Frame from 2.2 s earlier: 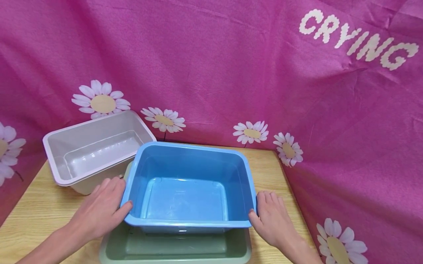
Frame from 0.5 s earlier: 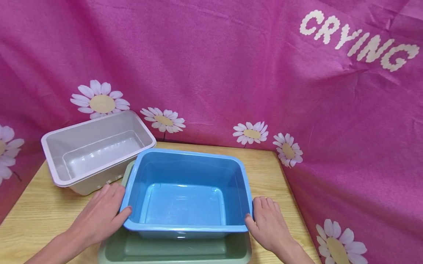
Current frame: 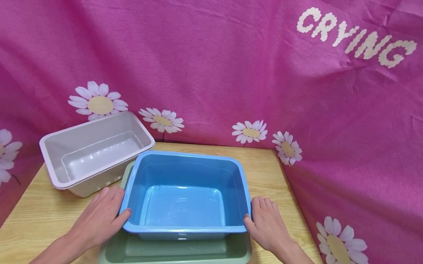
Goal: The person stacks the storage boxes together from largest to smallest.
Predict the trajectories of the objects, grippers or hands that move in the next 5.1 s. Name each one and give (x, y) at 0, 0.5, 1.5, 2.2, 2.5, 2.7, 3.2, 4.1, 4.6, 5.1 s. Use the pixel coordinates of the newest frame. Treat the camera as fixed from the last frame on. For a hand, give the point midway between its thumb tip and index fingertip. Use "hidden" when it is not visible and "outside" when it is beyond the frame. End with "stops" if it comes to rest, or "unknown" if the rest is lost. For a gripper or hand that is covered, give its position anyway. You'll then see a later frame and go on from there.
left hand: (134, 200) (134, 201) (134, 203) (135, 204) (130, 201) (126, 197) (111, 191) (89, 187) (77, 185) (71, 181)
right hand: (250, 208) (249, 209) (247, 211) (248, 202) (241, 190) (236, 185) (225, 176) (209, 161) (198, 154) (193, 146)

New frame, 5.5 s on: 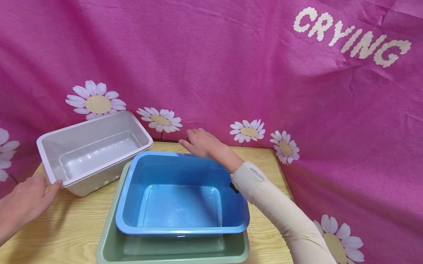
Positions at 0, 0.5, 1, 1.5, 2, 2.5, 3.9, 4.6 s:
left hand: (62, 181) (61, 179) (59, 179) (59, 180) (61, 181) (60, 180) (67, 170) (65, 165)
right hand: (187, 141) (180, 138) (175, 136) (166, 141) (163, 138) (158, 136) (156, 142) (154, 139)

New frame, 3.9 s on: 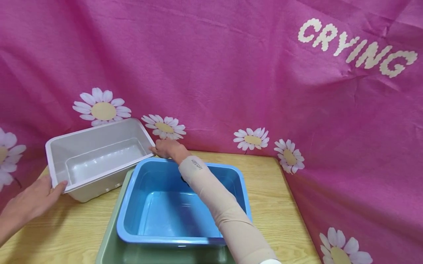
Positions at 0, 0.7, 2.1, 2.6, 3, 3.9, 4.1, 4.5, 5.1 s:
light gray plastic storage box: (100, 159) (101, 158) (99, 152) (99, 147) (100, 143) (103, 131) (103, 128) (105, 123) (111, 122)
left hand: (71, 177) (69, 171) (59, 172) (57, 165) (56, 161) (55, 148) (55, 145) (57, 139) (60, 138)
right hand: (159, 149) (158, 146) (160, 139) (162, 137) (163, 136) (169, 128) (171, 126) (173, 121) (181, 122)

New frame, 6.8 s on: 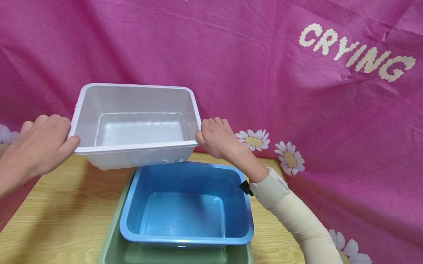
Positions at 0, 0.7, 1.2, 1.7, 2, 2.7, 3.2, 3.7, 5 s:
light gray plastic storage box: (135, 125) (143, 129) (152, 134) (160, 138) (165, 141) (175, 153) (179, 163) (183, 170) (188, 182)
left hand: (79, 137) (83, 142) (92, 146) (98, 151) (102, 156) (112, 168) (115, 176) (126, 179) (136, 190)
right hand: (206, 134) (215, 143) (225, 150) (232, 158) (239, 163) (252, 179) (255, 187) (256, 195) (253, 203)

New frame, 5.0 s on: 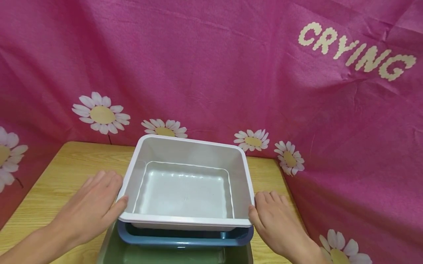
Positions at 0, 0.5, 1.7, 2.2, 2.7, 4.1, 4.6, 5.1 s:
light gray plastic storage box: (187, 183) (188, 186) (188, 192) (186, 194) (186, 195) (188, 200) stops
left hand: (134, 192) (137, 195) (140, 203) (139, 204) (139, 205) (142, 211) stops
right hand: (253, 204) (253, 207) (249, 212) (248, 213) (246, 215) (247, 218) stops

